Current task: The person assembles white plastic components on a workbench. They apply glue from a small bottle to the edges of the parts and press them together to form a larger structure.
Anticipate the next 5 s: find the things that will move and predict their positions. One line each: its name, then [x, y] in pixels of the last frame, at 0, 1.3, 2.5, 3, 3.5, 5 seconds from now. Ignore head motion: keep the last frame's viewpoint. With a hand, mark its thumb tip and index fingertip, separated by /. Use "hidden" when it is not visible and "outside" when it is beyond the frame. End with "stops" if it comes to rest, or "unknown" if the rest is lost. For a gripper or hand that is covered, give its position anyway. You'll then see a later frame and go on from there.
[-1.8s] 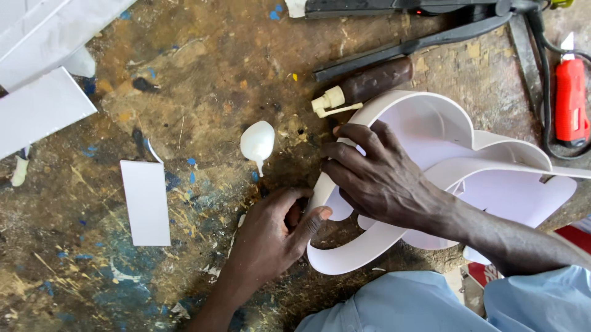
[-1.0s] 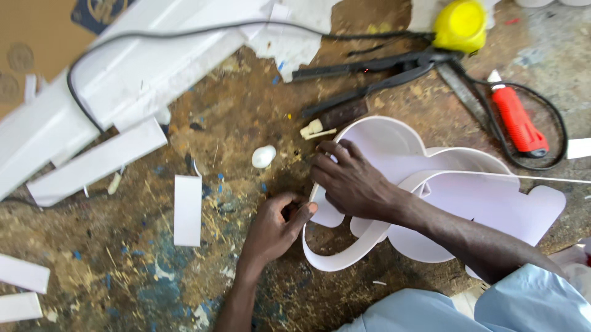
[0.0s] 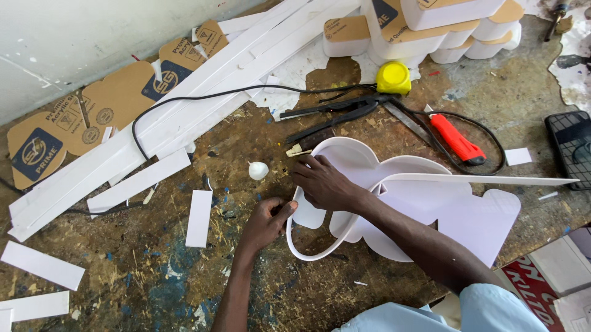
white plastic letter shape with edge strip: [392, 198] [398, 201] [398, 199] [394, 196] [390, 194] [347, 193]
left hand: [294, 201]/[294, 211] [297, 203]/[283, 222] [294, 202]/[296, 209] [292, 201]/[294, 209] [292, 203]/[295, 210] [280, 239]/[284, 233]
right hand: [308, 190]/[295, 181] [307, 189]/[297, 181] [310, 187]/[296, 178] [311, 186]/[295, 178] [311, 188]/[296, 180] [282, 199]/[272, 189]

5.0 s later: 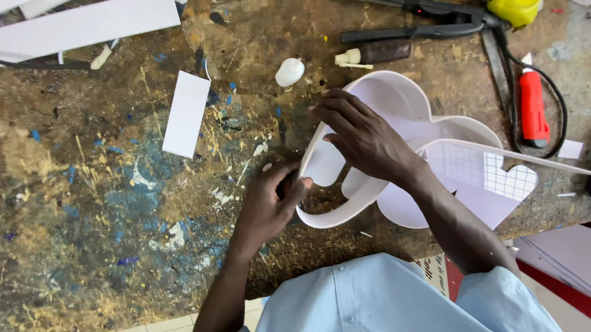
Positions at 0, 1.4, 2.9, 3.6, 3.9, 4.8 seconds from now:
white plastic letter shape with edge strip: [420, 152] [381, 134] [386, 133] [401, 163] [397, 168] [423, 190]
small white glue bottle: [290, 72] [290, 72] [290, 72] [290, 72] [290, 72] [384, 159]
right hand: [322, 132]/[312, 113] [302, 152]/[300, 149] [310, 139]/[303, 143] [316, 159]/[305, 138] [311, 101]/[320, 60] [377, 175]/[369, 144]

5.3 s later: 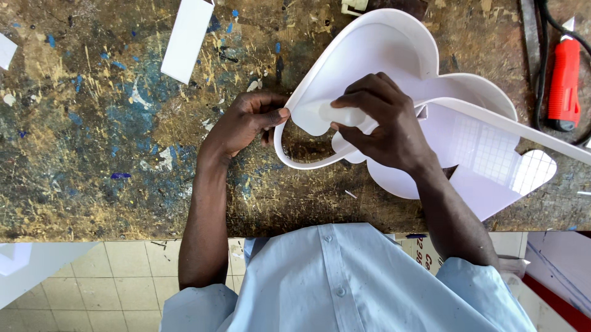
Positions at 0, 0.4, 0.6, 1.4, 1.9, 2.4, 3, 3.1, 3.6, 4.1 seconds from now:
white plastic letter shape with edge strip: [429, 124] [427, 124] [427, 124] [428, 124] [435, 127] [406, 135] [406, 127] stops
small white glue bottle: [344, 114] [342, 115] [341, 115] [342, 115] [358, 100] [345, 67] [258, 25] stops
brown spray bottle with cream nozzle: [392, 5] [392, 5] [392, 5] [392, 5] [392, 5] [392, 5] outside outside outside outside
right hand: [330, 123]/[334, 105] [330, 124]/[331, 106] [330, 124]/[332, 108] [334, 121]/[332, 111] [352, 108]/[351, 95] [329, 84]/[330, 50] outside outside outside/[348, 1] outside

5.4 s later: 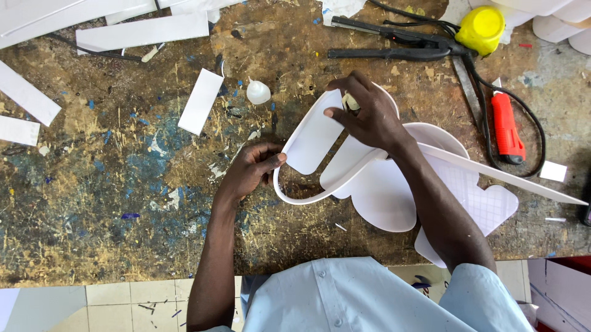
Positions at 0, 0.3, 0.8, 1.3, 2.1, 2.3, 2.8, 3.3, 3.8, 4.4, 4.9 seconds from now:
white plastic letter shape with edge strip: [379, 166] [382, 166] [382, 167] [386, 166] [383, 167] [384, 174] [404, 163] [401, 164] [381, 170] [379, 169] [387, 176]
brown spray bottle with cream nozzle: [354, 104] [360, 108] [368, 110] [357, 119] [367, 134] [360, 137] [338, 156] [345, 150] [376, 132] [302, 65] [293, 56]
left hand: [285, 156]/[288, 151] [284, 154]/[287, 150] [284, 154]/[287, 150] [285, 155]/[287, 150] [285, 156]/[286, 150] [286, 156]/[287, 150] [284, 154]/[288, 150] [284, 154]/[288, 149] [285, 155]/[288, 150] [286, 153]/[288, 146] [291, 141]/[294, 140]
right hand: [327, 111]/[327, 87] [355, 118]/[350, 96] [345, 108]/[361, 99] [344, 129]/[340, 101] [345, 130]/[357, 121] [349, 151]/[346, 132] [332, 166]/[328, 159] [332, 140]/[341, 153] [372, 111]/[362, 128] [277, 71]/[282, 50] [310, 132]/[311, 113]

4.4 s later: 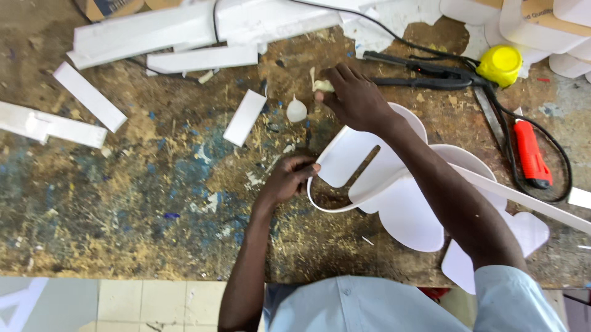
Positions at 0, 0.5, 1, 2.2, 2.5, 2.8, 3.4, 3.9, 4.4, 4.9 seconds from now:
white plastic letter shape with edge strip: [406, 184] [414, 191] [411, 190] [424, 194] [425, 196] [412, 192] [424, 192] [421, 162] [410, 151] [406, 148]
left hand: [319, 166]/[319, 161] [324, 155]/[326, 156] [331, 144]/[331, 147] [337, 140]/[335, 147] [334, 139]/[335, 145] [332, 147]/[327, 158] [349, 140]/[344, 151] [350, 144]/[348, 149] [352, 149]/[350, 147] [352, 150]/[351, 146]
right hand: [319, 93]/[324, 76] [342, 148]/[344, 131] [358, 144]/[363, 115] [433, 167]/[435, 159] [409, 144]/[413, 124] [342, 147]/[344, 126] [355, 137]/[371, 130] [363, 129]/[373, 133] [366, 128]/[368, 129] [365, 129]/[367, 130]

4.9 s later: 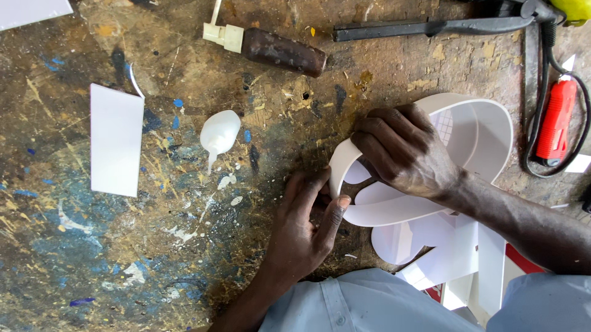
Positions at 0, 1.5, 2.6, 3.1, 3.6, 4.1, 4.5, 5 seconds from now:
white plastic letter shape with edge strip: [434, 205] [464, 205] [464, 210] [462, 211] [460, 207] [451, 203] [444, 200] [445, 200]
left hand: [342, 202]/[334, 171] [356, 194]/[343, 152] [362, 190]/[356, 148] [356, 194]/[349, 151] [359, 207]/[340, 163] [366, 208]/[340, 158] [369, 208]/[341, 161] [373, 208]/[341, 160]
right hand: [358, 147]/[357, 136] [373, 135]/[373, 134] [370, 125]/[377, 132] [369, 128]/[377, 131] [370, 125]/[375, 129] [366, 126]/[366, 135] [365, 127]/[366, 136] [365, 130]/[363, 137]

